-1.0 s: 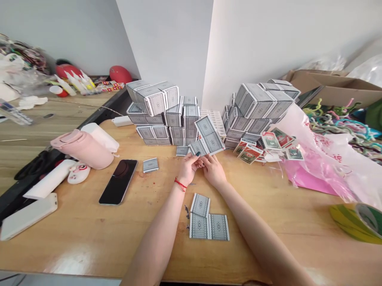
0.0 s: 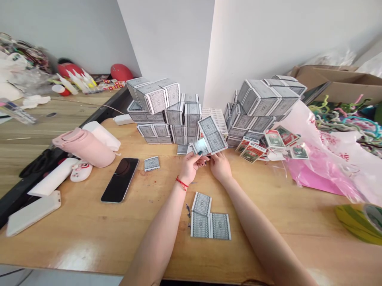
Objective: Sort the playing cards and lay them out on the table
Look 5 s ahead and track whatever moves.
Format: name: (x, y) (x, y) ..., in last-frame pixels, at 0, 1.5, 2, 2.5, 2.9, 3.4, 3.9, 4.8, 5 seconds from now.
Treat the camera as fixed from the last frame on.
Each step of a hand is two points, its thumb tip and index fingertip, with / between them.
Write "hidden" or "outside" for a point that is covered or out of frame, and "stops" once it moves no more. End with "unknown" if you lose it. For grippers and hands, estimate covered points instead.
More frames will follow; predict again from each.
interlocked folded playing cards: (211, 137) (205, 143) (199, 143) (191, 147) (192, 147) (192, 148) (193, 149) (197, 150) (198, 151)
card with red and yellow print: hidden (233, 154) (221, 164) (221, 161) (222, 160) (221, 160) (217, 164) stops
left hand: (202, 154)/(202, 157) (206, 156)/(197, 151) (205, 156)/(202, 151) (205, 158)/(206, 151) (204, 155)/(207, 153) (204, 155)/(206, 151) (205, 155)/(205, 149) (207, 158)/(204, 157) (208, 158)/(205, 157)
right hand: (212, 159)/(207, 156) (240, 159)/(228, 162) (226, 162)/(227, 163) (224, 164)/(226, 161) (224, 163)/(225, 160) (223, 163)/(223, 160) (219, 166)/(219, 166) stops

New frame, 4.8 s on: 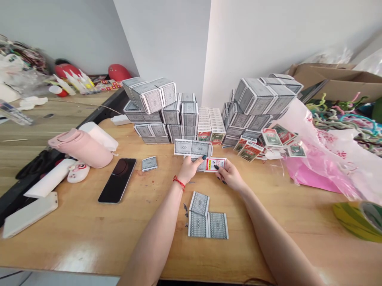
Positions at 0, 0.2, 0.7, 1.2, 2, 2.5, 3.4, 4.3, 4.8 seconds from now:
interlocked folded playing cards: (195, 150) (195, 150) (195, 150) (194, 150) (198, 153) (208, 148) (209, 147) (207, 149) (206, 149)
card with red and yellow print: (215, 164) (216, 164) (216, 165) (216, 164) (216, 165) (224, 160) stops

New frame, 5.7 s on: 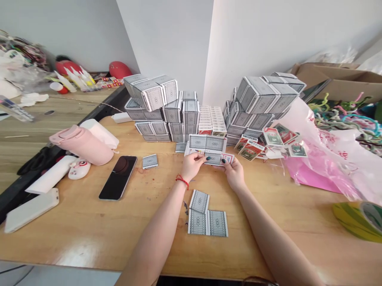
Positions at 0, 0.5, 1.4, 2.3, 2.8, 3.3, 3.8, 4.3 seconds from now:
card with red and yellow print: (227, 160) (227, 160) (227, 160) (221, 161) (220, 159) (221, 162) (216, 164) (216, 163)
left hand: (208, 158)/(206, 160) (210, 163)/(208, 164) (208, 164)/(207, 166) (212, 160)/(209, 162) (210, 160)/(207, 156) (215, 160)/(212, 158) (216, 163)/(212, 160) (219, 173)/(213, 161)

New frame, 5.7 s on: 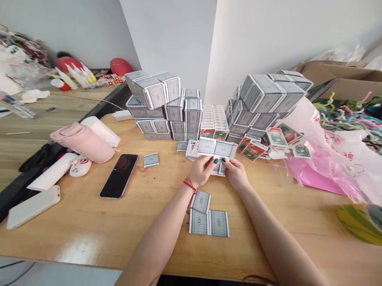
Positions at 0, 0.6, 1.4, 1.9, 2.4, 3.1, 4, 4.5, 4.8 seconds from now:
interlocked folded playing cards: (218, 152) (225, 149) (226, 149) (232, 150) (232, 149) (230, 151) (230, 152) (226, 154) (226, 153)
joker playing card: (193, 149) (198, 147) (203, 147) (208, 158) (212, 160) (212, 159) (213, 160) (212, 165) (212, 164)
left hand: (215, 162)/(214, 164) (205, 158)/(209, 153) (194, 150)/(198, 147) (202, 153)/(203, 150) (210, 161)/(211, 159) (212, 158)/(209, 154) (214, 163)/(216, 161) (213, 166)/(214, 167) (214, 166)/(214, 168)
right hand: (225, 160)/(222, 160) (228, 158)/(228, 155) (230, 157)/(230, 153) (229, 160)/(233, 151) (225, 161)/(228, 154) stops

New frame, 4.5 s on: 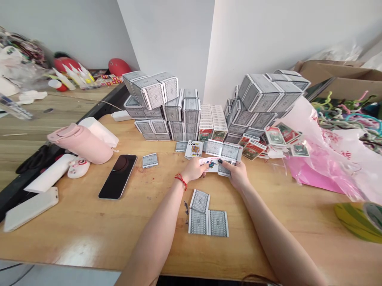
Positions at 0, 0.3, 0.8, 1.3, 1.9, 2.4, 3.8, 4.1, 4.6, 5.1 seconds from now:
right hand: (222, 161)/(223, 154) (222, 161)/(225, 153) (222, 161)/(223, 153) (221, 163)/(221, 156) (221, 162)/(219, 156) stops

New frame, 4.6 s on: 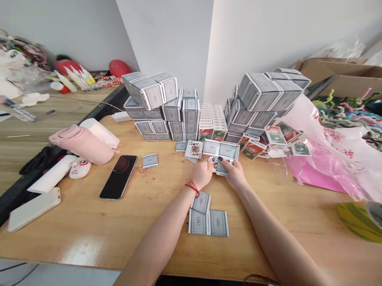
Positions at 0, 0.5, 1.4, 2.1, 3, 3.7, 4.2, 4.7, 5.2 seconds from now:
interlocked folded playing cards: (222, 154) (222, 154) (222, 154) (221, 155) (223, 154) (224, 153) (224, 153) (225, 153) (234, 152)
joker playing card: (213, 164) (211, 163) (212, 163) (211, 163) (212, 164) (212, 163) (210, 162) (209, 162) (199, 158)
left hand: (213, 160)/(214, 163) (215, 161)/(217, 167) (215, 162)/(212, 172) (215, 162)/(214, 171) (216, 162)/(213, 174) (209, 162)/(209, 164) (207, 162)/(207, 165) (205, 163)/(205, 166) (195, 160)/(197, 162)
right hand: (221, 160)/(219, 157) (221, 160)/(218, 158) (221, 160)/(218, 157) (220, 160)/(218, 158) (222, 160)/(221, 157) (224, 160)/(226, 154) (225, 160)/(227, 156) (227, 162)/(229, 157) (232, 161)/(234, 157)

